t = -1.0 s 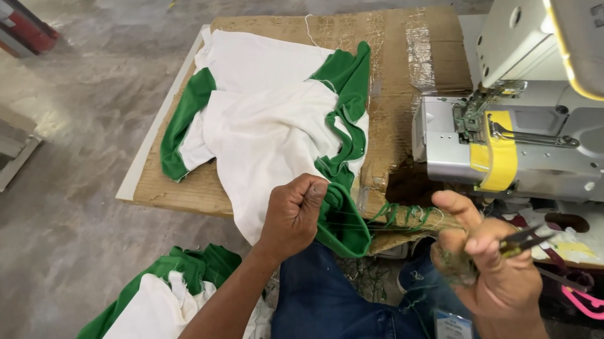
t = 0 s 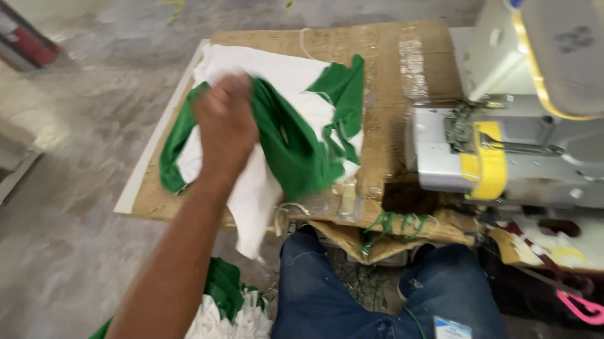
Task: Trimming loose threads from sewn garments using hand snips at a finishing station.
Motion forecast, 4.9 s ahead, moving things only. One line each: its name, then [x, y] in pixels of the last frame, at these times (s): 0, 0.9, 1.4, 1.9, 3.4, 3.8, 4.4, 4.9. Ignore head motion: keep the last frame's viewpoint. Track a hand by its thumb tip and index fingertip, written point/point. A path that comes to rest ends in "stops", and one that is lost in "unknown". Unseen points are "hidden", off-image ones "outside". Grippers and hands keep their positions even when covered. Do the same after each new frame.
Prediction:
white T-shirt with green sleeves: [278, 155] [283, 145] [283, 145] [283, 145] [317, 137] [326, 171] stops
yellow-handled thread snips: hidden [449, 223] [522, 232] [594, 133] outside outside outside hidden
left hand: [240, 81]/[250, 105] [329, 279]/[339, 292] [171, 259]/[172, 248] [282, 208]/[258, 177] outside [392, 250]/[381, 256] [359, 271]/[355, 268] [363, 272]/[363, 269]

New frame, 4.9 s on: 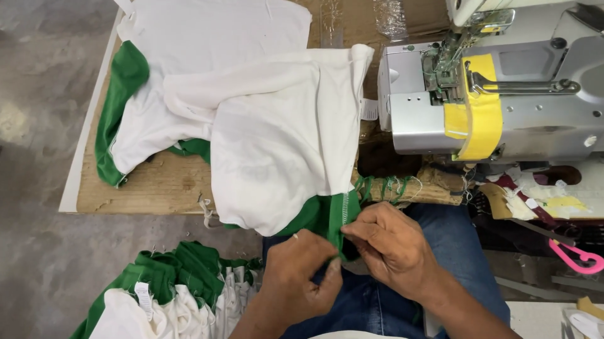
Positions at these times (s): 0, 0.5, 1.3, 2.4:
left hand: [335, 260]/[336, 255] [344, 182]/[346, 178] [349, 240]/[343, 244] [331, 236]/[330, 213]
right hand: [352, 232]/[345, 224] [341, 298]/[346, 301] [359, 244]/[352, 232] [381, 208]/[367, 209]

